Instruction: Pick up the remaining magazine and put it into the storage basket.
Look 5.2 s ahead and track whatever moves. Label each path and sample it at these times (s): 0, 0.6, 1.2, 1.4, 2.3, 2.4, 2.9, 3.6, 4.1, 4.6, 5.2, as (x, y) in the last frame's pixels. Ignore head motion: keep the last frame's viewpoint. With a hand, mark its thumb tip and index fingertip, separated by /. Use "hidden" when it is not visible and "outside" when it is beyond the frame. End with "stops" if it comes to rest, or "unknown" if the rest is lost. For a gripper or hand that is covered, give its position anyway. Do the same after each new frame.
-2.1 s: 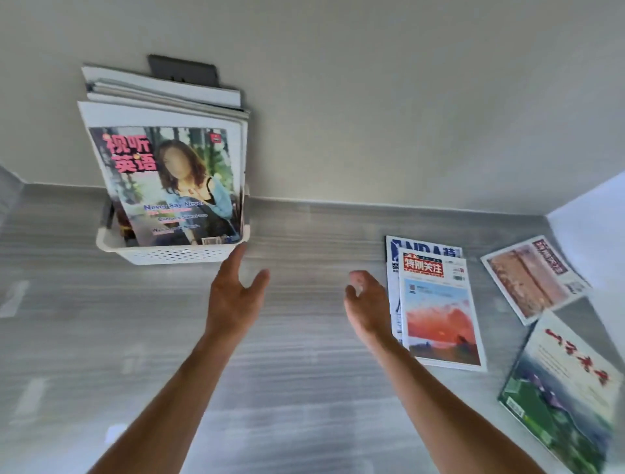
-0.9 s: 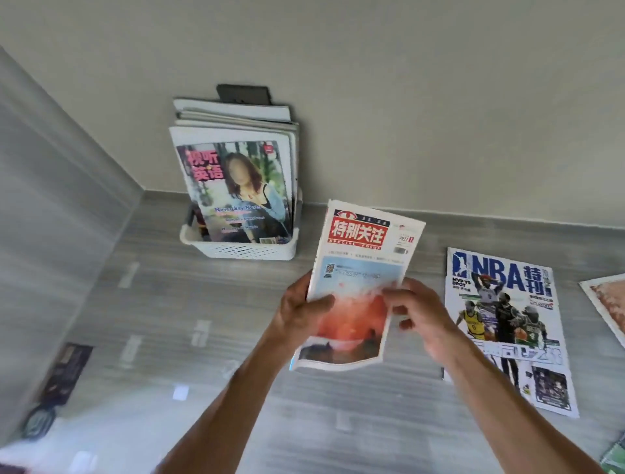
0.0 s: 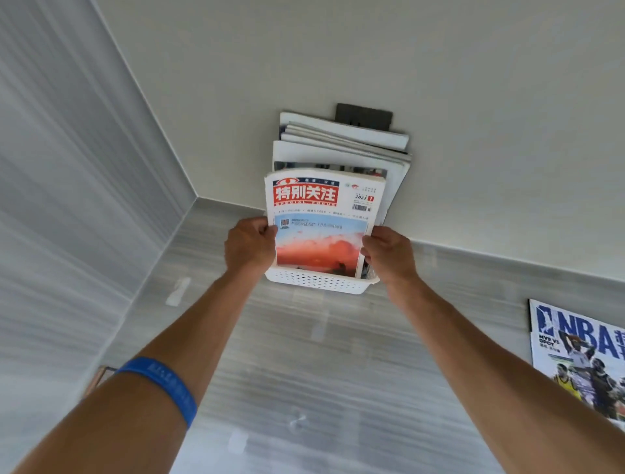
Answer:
NBA magazine: (588, 369) (588, 369) (532, 396) (479, 385) (327, 187) (321, 214) (319, 217) (306, 215) stops
left hand: (272, 226)/(276, 227) (465, 369)/(447, 346) (591, 412)/(546, 387) (475, 392)/(491, 371) (266, 216)/(276, 200) (265, 232)/(273, 218) (270, 238)/(257, 221) (611, 431)/(610, 372) outside outside outside/(592, 455)
right hand: (364, 243)/(355, 233) (539, 415)/(558, 414) (561, 450)/(563, 408) (516, 436)/(506, 411) (385, 199)/(378, 192) (375, 215)/(367, 213) (378, 241)/(382, 229) outside outside outside outside

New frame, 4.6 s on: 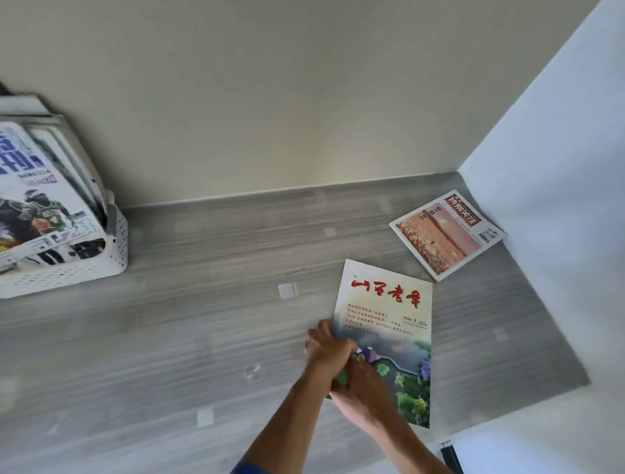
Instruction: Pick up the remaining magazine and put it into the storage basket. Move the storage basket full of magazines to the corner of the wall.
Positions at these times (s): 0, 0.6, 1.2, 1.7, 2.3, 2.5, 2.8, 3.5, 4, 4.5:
white and green lotus magazine: (385, 339) (379, 344) (164, 296) outside outside stops
small magazine with pink field cover: (447, 234) (447, 234) (447, 234) (447, 234) (447, 234) (447, 234) (447, 234) (447, 234) (252, 315) (240, 319)
left hand: (352, 344)/(343, 327) (340, 337)/(324, 320) (123, 313)/(126, 283) outside outside (100, 308)/(93, 272) (274, 306)/(273, 271) (312, 297)/(317, 275) (241, 332)/(216, 301) (172, 314)/(182, 304)
right hand: (325, 379)/(328, 357) (389, 349)/(412, 346) (190, 302)/(204, 289) (23, 175)/(17, 168) (111, 242)/(116, 223) (188, 280)/(195, 259) (339, 300)/(346, 279) (380, 305)/(391, 276) (264, 448)/(249, 407) (246, 370)/(229, 349)

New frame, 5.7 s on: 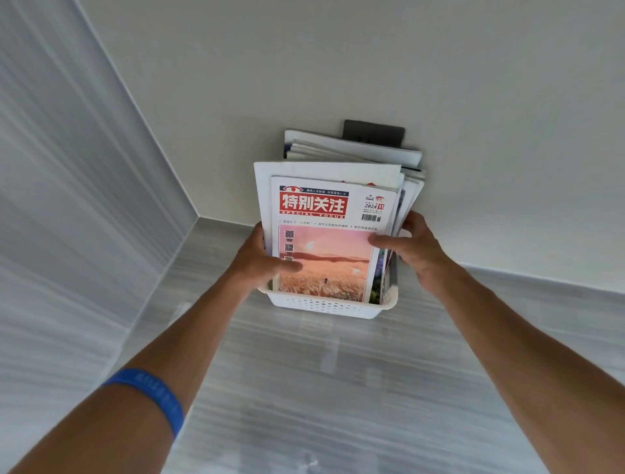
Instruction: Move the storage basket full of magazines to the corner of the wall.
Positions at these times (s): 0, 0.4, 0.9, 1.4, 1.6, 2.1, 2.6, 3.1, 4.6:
white and green lotus magazine: (327, 174) (325, 192) hidden hidden hidden hidden hidden hidden hidden
small magazine with pink field cover: (327, 244) (327, 268) (336, 355) (327, 360) (334, 362) (334, 353) (331, 358) (232, 424) (18, 452)
white plastic storage basket: (327, 304) (332, 332) (335, 402) (337, 405) (344, 401) (339, 395) (344, 393) (252, 462) (99, 468)
stack of assorted magazines: (353, 154) (342, 169) (349, 286) (349, 316) (363, 325) (357, 295) (361, 311) (187, 381) outside
left hand: (301, 272)/(282, 232) (281, 305)/(282, 261) (299, 354)/(287, 275) (307, 391)/(276, 286) (319, 395)/(290, 298) (313, 376)/(292, 305) (305, 384)/(289, 325) outside/(158, 444) outside
right hand: (368, 243)/(392, 216) (357, 272)/(377, 236) (385, 387)/(386, 328) (393, 380)/(397, 305) (398, 380)/(402, 296) (387, 380)/(386, 324) (380, 377)/(383, 346) (279, 423)/(264, 376) (12, 371)/outside

